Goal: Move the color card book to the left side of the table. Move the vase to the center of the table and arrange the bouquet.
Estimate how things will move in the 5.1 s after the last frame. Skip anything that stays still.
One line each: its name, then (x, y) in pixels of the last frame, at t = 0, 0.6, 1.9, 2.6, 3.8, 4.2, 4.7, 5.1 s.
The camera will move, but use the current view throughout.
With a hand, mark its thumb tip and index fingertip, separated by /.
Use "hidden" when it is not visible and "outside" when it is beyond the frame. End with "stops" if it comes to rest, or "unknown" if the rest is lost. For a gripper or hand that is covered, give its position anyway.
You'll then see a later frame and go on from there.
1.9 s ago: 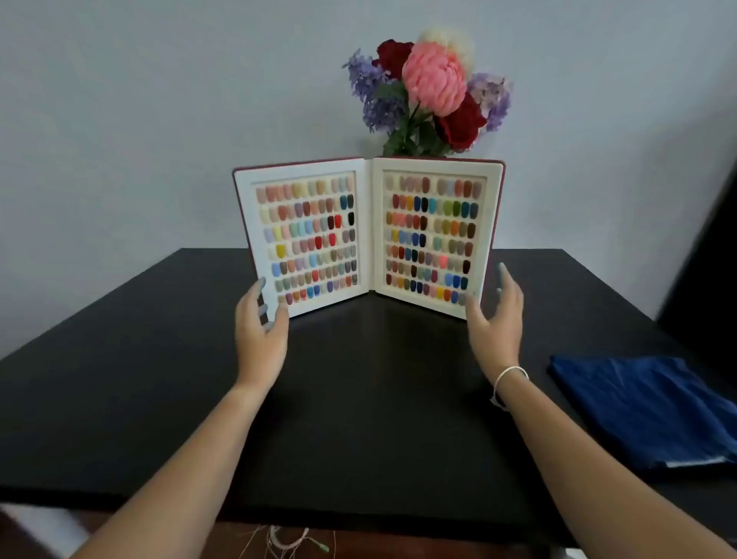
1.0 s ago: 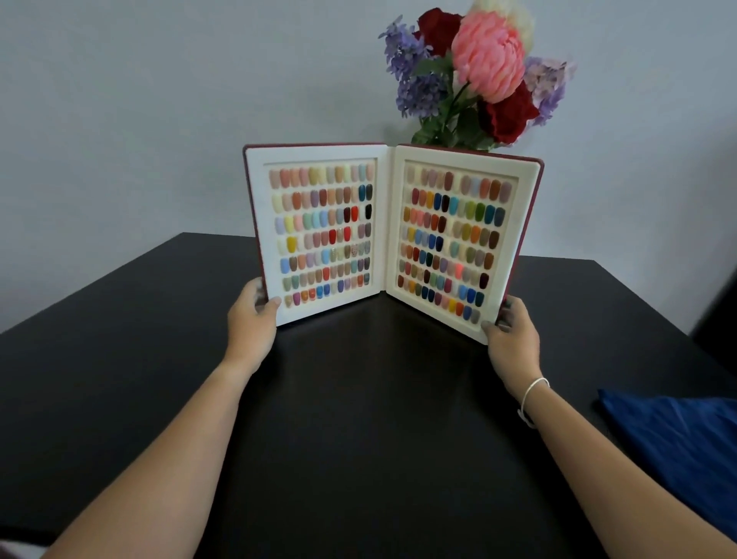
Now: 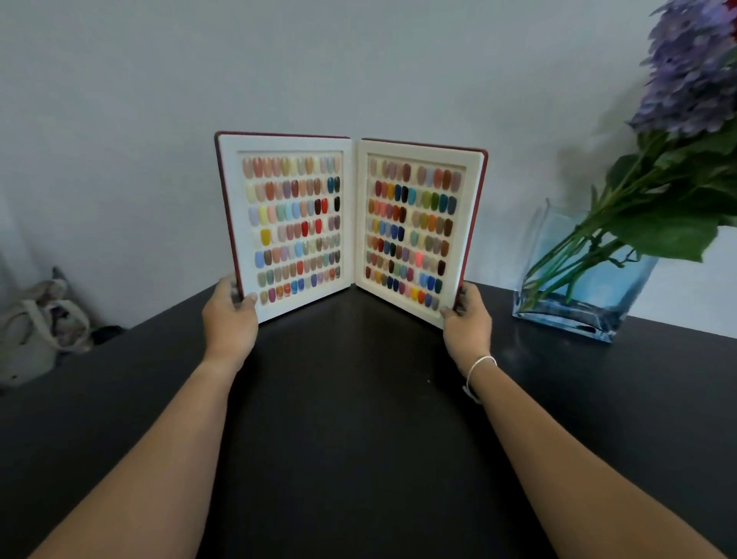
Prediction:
flower bouquet: (685, 156) (685, 156) (685, 156) (685, 156) (685, 156) (685, 156) (685, 156) outside
left hand: (251, 293)/(247, 274) (255, 287)/(250, 266) (256, 288)/(248, 266) (257, 288)/(247, 265) (386, 348)/(374, 307) (498, 339)/(488, 294) (688, 164)/(668, 115) outside/(723, 35)
right hand: (441, 305)/(448, 282) (443, 281)/(450, 260) (447, 278)/(454, 254) (457, 286)/(472, 258) (633, 386)/(658, 347) (700, 393)/(734, 354) outside outside

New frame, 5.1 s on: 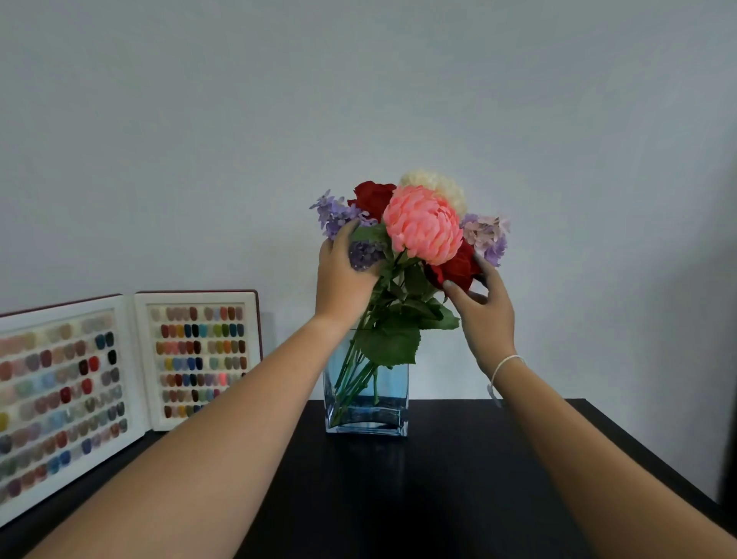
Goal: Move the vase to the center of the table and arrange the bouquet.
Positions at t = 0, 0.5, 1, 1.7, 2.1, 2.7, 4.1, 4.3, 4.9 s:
flower bouquet: (409, 254) (389, 252) (365, 261) (366, 264) (366, 260) (369, 264) (365, 264) (364, 264) (363, 270)
left hand: (387, 256)/(361, 219) (322, 233)/(320, 228) (260, 251)/(264, 244) (331, 311)/(324, 308) (328, 306)/(325, 307) (323, 313)/(321, 302) (310, 306)/(330, 293) (304, 314)/(330, 301) (300, 327)/(322, 312)
right hand: (450, 278)/(475, 249) (439, 268)/(453, 242) (439, 241)/(435, 235) (454, 315)/(456, 305) (454, 325)/(454, 317) (453, 327)/(450, 317) (410, 287)/(407, 280) (408, 295)/(406, 287) (411, 319)/(394, 307)

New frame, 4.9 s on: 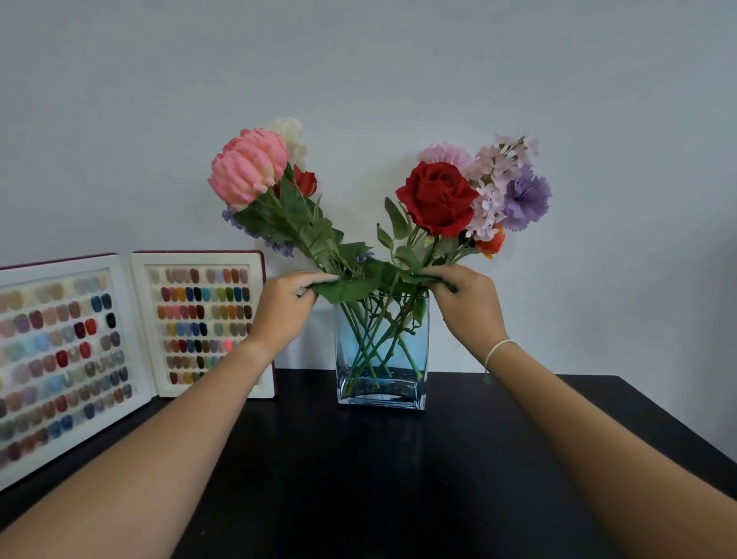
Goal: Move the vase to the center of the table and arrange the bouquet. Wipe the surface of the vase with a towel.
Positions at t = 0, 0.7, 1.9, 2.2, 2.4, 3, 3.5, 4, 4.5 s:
flower bouquet: (380, 228) (378, 231) (378, 231) (371, 227) (370, 225) (365, 230) stops
left hand: (310, 290)/(334, 275) (322, 297)/(325, 278) (325, 368)/(334, 363) (321, 377)/(331, 372) (323, 388)/(335, 379) (331, 396)/(337, 383) (334, 460)/(339, 434) outside/(463, 539) outside
right hand: (434, 284)/(415, 270) (436, 314)/(434, 271) (431, 406)/(425, 371) (436, 409)/(424, 369) (436, 408)/(426, 368) (435, 407)/(433, 371) (469, 482)/(466, 425) outside/(638, 545) outside

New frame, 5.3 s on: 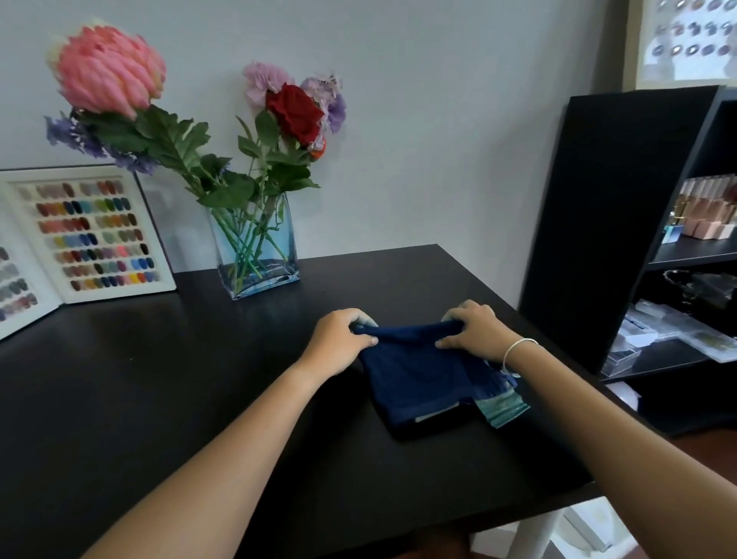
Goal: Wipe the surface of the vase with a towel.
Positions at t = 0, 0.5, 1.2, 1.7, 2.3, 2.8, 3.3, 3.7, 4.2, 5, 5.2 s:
dark blue towel: (426, 371) (348, 362) (286, 298) (267, 254) (262, 249) (271, 250) (266, 242) (252, 244) (281, 236) (279, 239) (277, 240)
left hand: (377, 339)/(378, 333) (294, 326)/(298, 318) (235, 270)/(235, 257) (226, 232)/(220, 220) (219, 239)/(213, 228) (213, 250)/(212, 233) (201, 251)/(213, 238) (192, 252)/(212, 246) (215, 252)/(214, 238) stops
right hand: (433, 343)/(438, 330) (357, 337)/(352, 322) (292, 254)/(295, 251) (282, 212)/(284, 210) (232, 258)/(259, 228) (253, 245)/(260, 217) (254, 234)/(247, 210) (229, 249)/(221, 223) (269, 232)/(266, 212) (234, 220)/(253, 214) (230, 217)/(249, 212)

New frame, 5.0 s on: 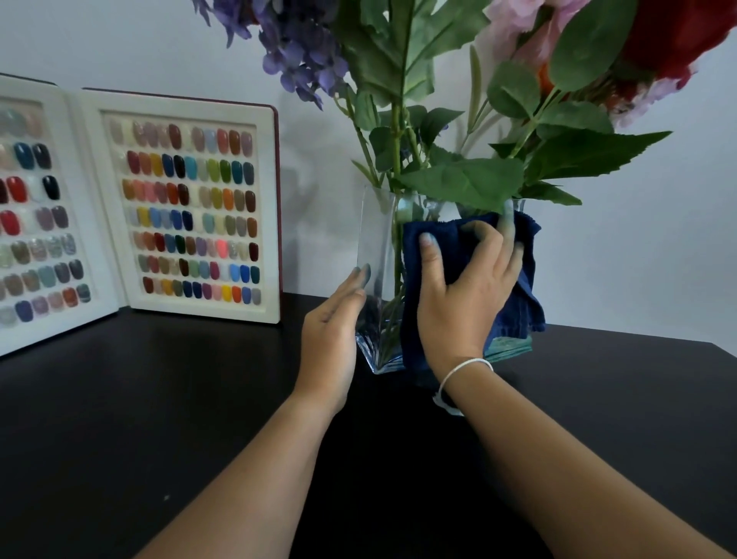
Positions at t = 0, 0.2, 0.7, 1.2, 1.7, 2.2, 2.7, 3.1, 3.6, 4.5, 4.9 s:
dark blue towel: (472, 282) (470, 284) (485, 281) (484, 282) (465, 297) (530, 301) (441, 330) (426, 326) (439, 327) (463, 337) (424, 338)
left hand: (365, 287)/(378, 264) (365, 287)/(378, 263) (375, 292)/(389, 268) (367, 294)/(379, 265) (370, 293)/(385, 267) (370, 298)/(381, 267) (366, 307)/(382, 269) (370, 303)/(377, 269) stops
right hand: (424, 234)/(454, 229) (421, 227)/(450, 223) (455, 227)/(475, 225) (459, 248)/(496, 222) (451, 283)/(475, 245) (524, 281)/(524, 245) (428, 364)/(414, 338) (417, 362)/(409, 344) (440, 360)/(442, 347) (459, 349)/(460, 327) (421, 362)/(420, 345)

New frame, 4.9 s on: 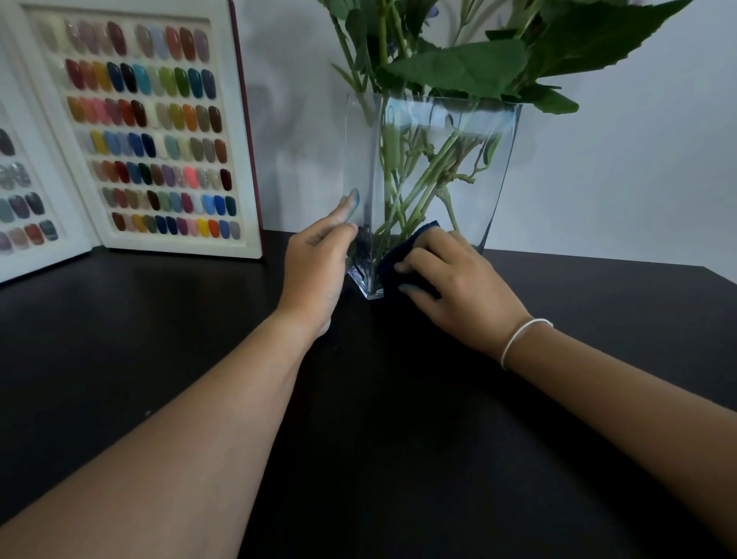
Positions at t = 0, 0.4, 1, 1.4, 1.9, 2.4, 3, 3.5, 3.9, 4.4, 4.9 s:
dark blue towel: (409, 263) (421, 267) (491, 263) (520, 201) (496, 253) (512, 185) (503, 223) (483, 274) (468, 278) (463, 281) (449, 278)
left hand: (353, 227)/(361, 191) (351, 228)/(363, 193) (360, 218)/(363, 192) (372, 217)/(363, 191) stops
right hand: (406, 287)/(405, 269) (425, 281)/(424, 267) (490, 266)/(490, 250) (520, 185)/(530, 167) (496, 237)/(495, 219) (525, 152)/(526, 129) (501, 202)/(500, 184) (480, 271)/(485, 256) (468, 269)/(472, 261) (448, 287)/(454, 266) (451, 276)/(449, 267)

